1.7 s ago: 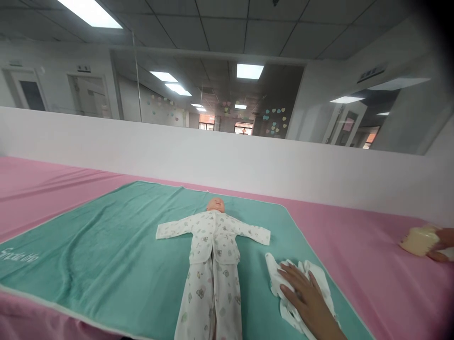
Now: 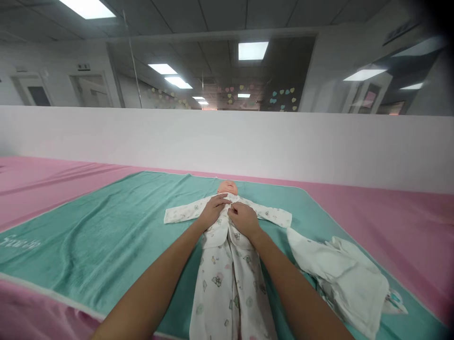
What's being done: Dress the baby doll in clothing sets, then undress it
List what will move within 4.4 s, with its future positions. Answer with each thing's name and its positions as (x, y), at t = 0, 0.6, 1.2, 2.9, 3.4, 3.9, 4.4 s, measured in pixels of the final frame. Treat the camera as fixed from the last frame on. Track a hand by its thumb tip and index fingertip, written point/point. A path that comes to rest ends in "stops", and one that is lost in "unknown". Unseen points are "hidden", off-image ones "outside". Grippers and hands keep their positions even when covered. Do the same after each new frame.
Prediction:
patterned baby shirt: (227, 219) (228, 219) (227, 218) (236, 216) (228, 214) (213, 211) (221, 212)
left hand: (224, 204)/(232, 204) (224, 204)/(232, 204) (223, 215)/(231, 218) (231, 215)/(231, 200) (216, 210)/(220, 202) (179, 206)/(182, 199) (202, 206)/(204, 202)
right hand: (233, 210)/(235, 216) (236, 206)/(239, 212) (226, 227)/(236, 231) (289, 214)/(289, 217) (247, 213)/(243, 208) (240, 216)/(237, 207) (209, 206)/(210, 203)

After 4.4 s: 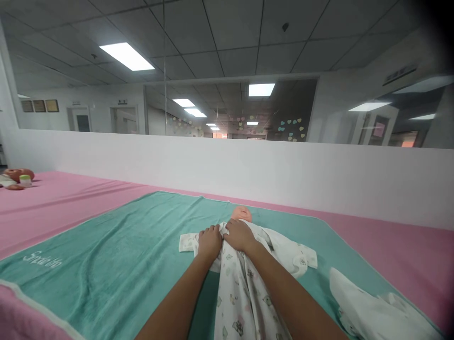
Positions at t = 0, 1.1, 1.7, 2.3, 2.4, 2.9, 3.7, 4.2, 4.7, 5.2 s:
patterned baby shirt: (238, 242) (230, 248) (229, 246) (233, 248) (233, 248) (235, 248) (289, 255) (296, 260) (290, 260) (288, 261)
baby doll: (241, 243) (255, 241) (247, 242) (250, 243) (250, 243) (251, 244) (263, 244) (254, 243) (242, 241) (239, 240)
left hand: (218, 233)/(219, 229) (204, 236)/(208, 223) (214, 239)/(216, 226) (212, 236)/(214, 232) (212, 237)/(214, 233) (211, 239)/(213, 231) (239, 228)/(240, 222) (272, 247)/(273, 232) (266, 247)/(268, 240) (266, 243)/(269, 238)
right hand: (226, 234)/(227, 231) (235, 223)/(233, 220) (226, 229)/(224, 227) (231, 236)/(228, 227) (230, 237)/(228, 226) (242, 227)/(241, 221) (281, 248)/(284, 237) (284, 246)/(289, 245) stops

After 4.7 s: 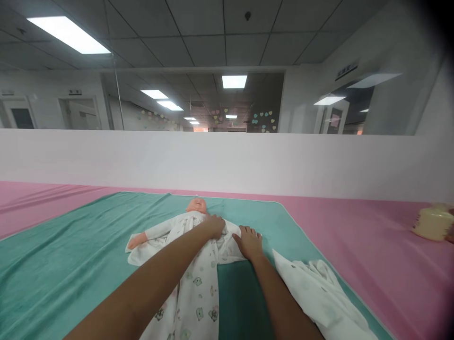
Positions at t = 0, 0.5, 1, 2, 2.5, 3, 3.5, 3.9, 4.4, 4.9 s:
patterned baby shirt: (227, 244) (225, 245) (219, 244) (209, 241) stops
patterned baby pants: (190, 293) (190, 293) (190, 293) (190, 293) (178, 273) (179, 285) (177, 292) (174, 298) stops
baby doll: (193, 232) (190, 232) (171, 232) (184, 233) stops
left hand: (218, 235)/(222, 228) (219, 231)/(223, 226) (207, 218)/(206, 212) (165, 233)/(170, 231) (155, 259)/(164, 239) (169, 247)/(171, 236) (163, 251)/(176, 235) (154, 267)/(172, 245) (156, 264)/(167, 254) (160, 258)/(173, 244)
right hand: (235, 233)/(239, 229) (236, 232)/(240, 230) (245, 227)/(246, 231) (216, 234)/(215, 232) (199, 250)/(206, 231) (201, 249)/(204, 232) (201, 251)/(207, 233) (199, 253)/(208, 255) (196, 249)/(196, 257) (197, 250)/(194, 248)

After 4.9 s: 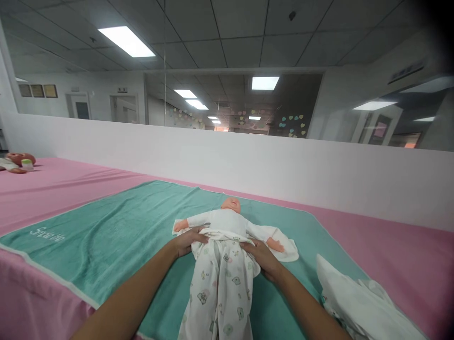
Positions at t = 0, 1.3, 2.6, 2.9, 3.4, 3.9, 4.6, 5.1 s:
patterned baby pants: (221, 283) (224, 285) (224, 285) (224, 286) (224, 287) (222, 313) outside outside
left hand: (209, 243)/(217, 233) (210, 242)/(218, 230) (211, 242)/(219, 232) (211, 242)/(219, 231) (212, 243)/(219, 234) (213, 243)/(212, 238) outside/(205, 308) outside/(211, 312)
right hand: (243, 242)/(237, 240) (243, 245)/(238, 243) (243, 245)/(238, 247) (243, 245)/(239, 247) (243, 245)/(238, 247) (242, 259)/(240, 256) (245, 339)/(247, 312) outside/(244, 320)

